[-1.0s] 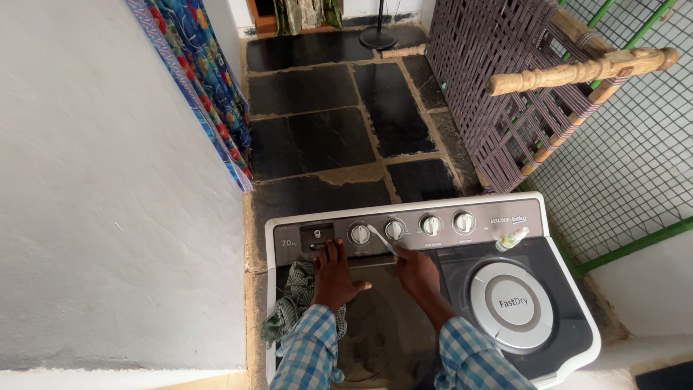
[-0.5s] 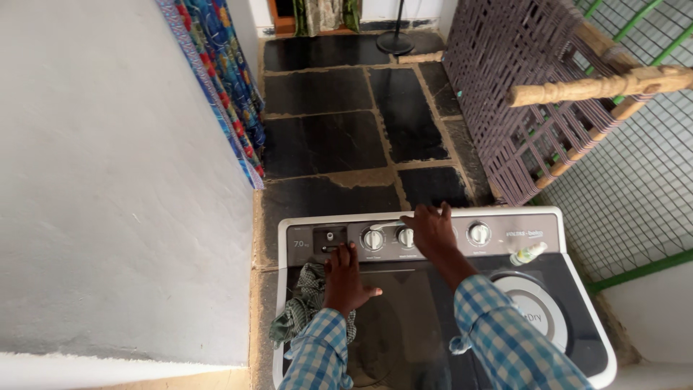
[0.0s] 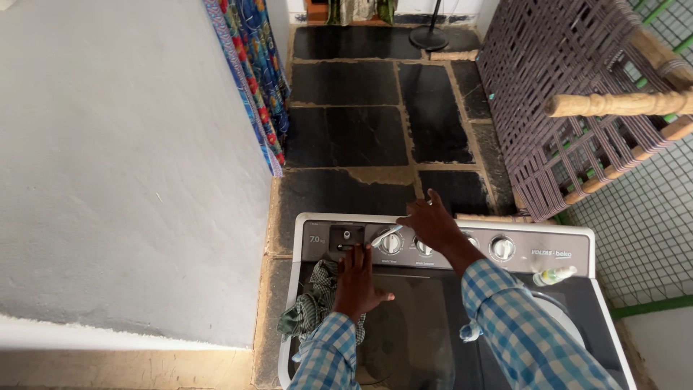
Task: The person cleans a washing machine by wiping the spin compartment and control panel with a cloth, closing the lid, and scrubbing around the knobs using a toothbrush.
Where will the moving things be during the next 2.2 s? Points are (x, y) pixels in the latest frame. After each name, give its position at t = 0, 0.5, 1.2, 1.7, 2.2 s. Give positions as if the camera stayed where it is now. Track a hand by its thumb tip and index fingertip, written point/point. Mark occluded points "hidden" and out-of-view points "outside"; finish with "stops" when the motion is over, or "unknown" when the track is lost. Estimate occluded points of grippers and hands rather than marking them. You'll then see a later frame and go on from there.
white toothbrush: (389, 232) (397, 223) (409, 266) (399, 264) (398, 268)
left hand: (394, 298)/(365, 244) (392, 298)/(365, 244) (374, 297)/(357, 259) (364, 304)/(350, 284) (362, 302)/(350, 283)
right hand: (417, 225)/(401, 222) (426, 218)/(406, 214) (417, 290)/(417, 276) (404, 290)/(407, 275) (398, 292)/(404, 280)

